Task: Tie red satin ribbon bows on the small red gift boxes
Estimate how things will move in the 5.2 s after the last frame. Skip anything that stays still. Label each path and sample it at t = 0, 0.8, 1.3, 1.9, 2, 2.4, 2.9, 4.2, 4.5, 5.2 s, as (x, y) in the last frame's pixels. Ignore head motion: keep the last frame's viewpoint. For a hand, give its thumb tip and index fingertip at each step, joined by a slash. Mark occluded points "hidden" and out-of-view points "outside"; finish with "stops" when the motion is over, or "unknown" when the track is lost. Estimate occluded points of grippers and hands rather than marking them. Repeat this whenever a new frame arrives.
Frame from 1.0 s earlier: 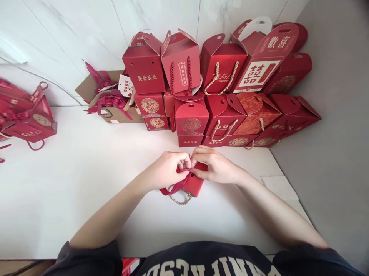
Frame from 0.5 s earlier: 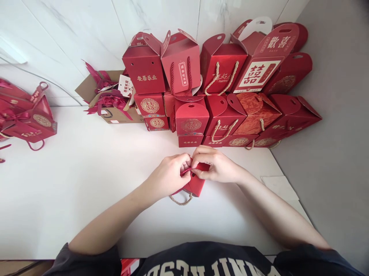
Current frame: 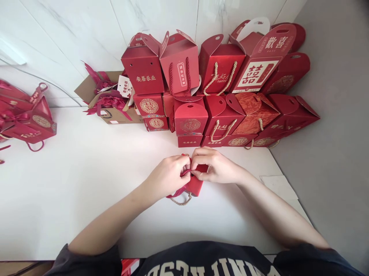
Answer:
red satin ribbon: (186, 174) (186, 183) (185, 182) (186, 184) (186, 184) (183, 181) (197, 166) (189, 172) (188, 172) (193, 171)
left hand: (184, 172)/(186, 175) (185, 170)/(185, 174) (183, 170)/(185, 174) (184, 170)/(185, 175) (184, 170)/(185, 175) (184, 169)/(185, 175) (182, 173)/(188, 172) (175, 174)/(171, 183) (173, 180)/(182, 165) (177, 175)/(186, 177)
right hand: (196, 173)/(195, 174) (200, 169)/(194, 167) (198, 169)/(191, 169) (193, 167)/(188, 168) (193, 167)/(188, 169) (195, 162)/(190, 164) (227, 163)/(216, 153) (199, 167)/(205, 168) stops

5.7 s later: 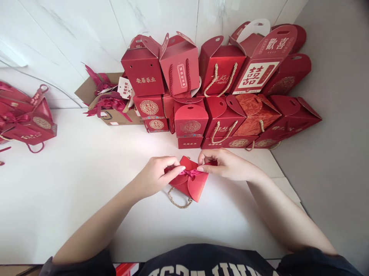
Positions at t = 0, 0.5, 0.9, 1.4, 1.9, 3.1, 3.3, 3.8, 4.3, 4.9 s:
red satin ribbon: (190, 172) (190, 174) (190, 174) (189, 175) (187, 175) (191, 174) (191, 174) (188, 173) (185, 171) (185, 181)
left hand: (183, 167)/(176, 178) (187, 172)/(183, 180) (186, 172)/(180, 181) (185, 174)/(175, 185) (184, 173)/(177, 181) (178, 172)/(166, 188) (178, 174)/(166, 188) (172, 174)/(161, 188) (166, 180)/(158, 188) (169, 184)/(161, 193)
right hand: (200, 168)/(202, 169) (201, 178)/(194, 173) (200, 178)/(194, 176) (201, 177)/(196, 177) (200, 176)/(195, 177) (208, 166)/(206, 169) (211, 168)/(209, 170) (213, 167)/(212, 170) (211, 165)/(212, 168) (206, 185)/(215, 190)

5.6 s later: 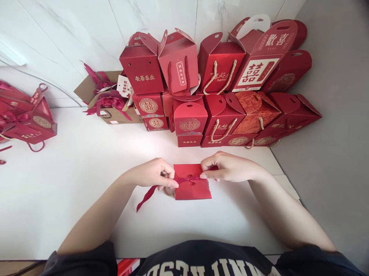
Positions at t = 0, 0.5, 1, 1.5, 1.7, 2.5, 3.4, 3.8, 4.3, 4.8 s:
small red gift box with gold rope handles: (191, 182) (191, 176) (190, 176) (183, 173) (181, 172) (182, 169) (179, 169) (179, 168) (181, 172) (181, 170)
red satin ribbon: (188, 179) (186, 175) (187, 173) (186, 166) (183, 163) (183, 162) (181, 167) (177, 165) (178, 170) (180, 167)
left hand: (179, 187)/(165, 188) (172, 186)/(173, 192) (178, 186)/(181, 185) (181, 162)/(181, 167) (181, 161)/(182, 166) (180, 167)/(182, 167) (181, 169)/(183, 166) (166, 168)/(154, 175) (173, 171)/(165, 177) (163, 179)/(162, 182)
right hand: (203, 177)/(214, 180) (203, 169)/(213, 175) (201, 168)/(212, 173) (202, 159)/(201, 166) (198, 157)/(193, 163) (189, 161)/(182, 160) (185, 168)/(185, 168) (185, 156)/(195, 165) (187, 166)/(193, 164) (191, 165)/(191, 162)

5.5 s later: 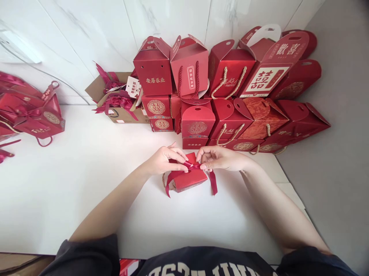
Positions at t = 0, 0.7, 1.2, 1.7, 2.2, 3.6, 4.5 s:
red satin ribbon: (191, 166) (187, 165) (176, 172) (182, 165) (183, 164) (187, 163) (185, 165)
left hand: (188, 172)/(188, 170) (188, 172)/(189, 167) (189, 170)/(186, 169) (189, 172)/(179, 164) (187, 171)/(176, 165) (181, 162)/(185, 167) (179, 164)/(177, 171)
right hand: (202, 169)/(198, 163) (197, 165)/(189, 167) (189, 171)/(181, 167) (187, 164)/(188, 167) (187, 166)/(187, 166) (192, 162)/(192, 163) (189, 164)/(191, 166)

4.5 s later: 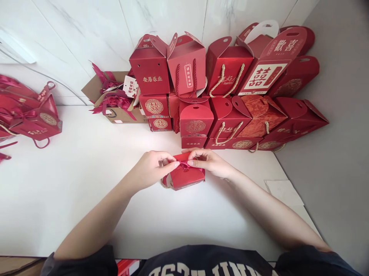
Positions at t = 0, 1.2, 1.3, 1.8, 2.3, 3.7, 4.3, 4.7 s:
red satin ribbon: (183, 165) (187, 161) (189, 161) (191, 160) (187, 165) (186, 164) (189, 166) (189, 168)
left hand: (178, 164)/(176, 170) (175, 162)/(170, 166) (178, 161)/(173, 162) (185, 163)/(180, 166) (175, 171)/(180, 166) (185, 160)/(172, 169) (188, 172)/(173, 168) (188, 175)/(173, 170)
right hand: (187, 163)/(190, 166) (200, 154)/(200, 156) (201, 152)/(200, 154) (199, 154)/(199, 157) (198, 159)/(194, 157) (196, 161)/(206, 169) (218, 167)/(216, 164) (196, 168)/(199, 168)

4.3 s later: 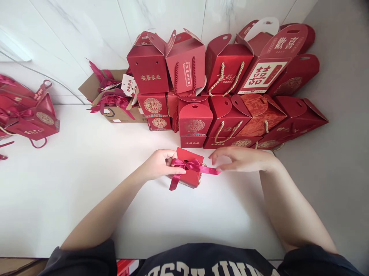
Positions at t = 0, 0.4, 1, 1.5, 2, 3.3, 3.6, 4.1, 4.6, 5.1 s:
left hand: (187, 172)/(173, 168) (187, 175)/(172, 169) (188, 176)/(174, 171) (184, 175)/(172, 169) (182, 176)/(172, 168) (176, 163)/(172, 170) (177, 160)/(172, 171) (180, 162)/(165, 167) (175, 156)/(168, 167) (173, 161)/(168, 171)
right hand: (218, 166)/(215, 163) (195, 167)/(198, 168) (194, 164)/(202, 169) (199, 162)/(205, 169) (201, 156)/(203, 167) (205, 150)/(210, 160) (204, 162)/(210, 169) (208, 173)/(217, 173) (215, 178)/(217, 178) (196, 159)/(194, 159)

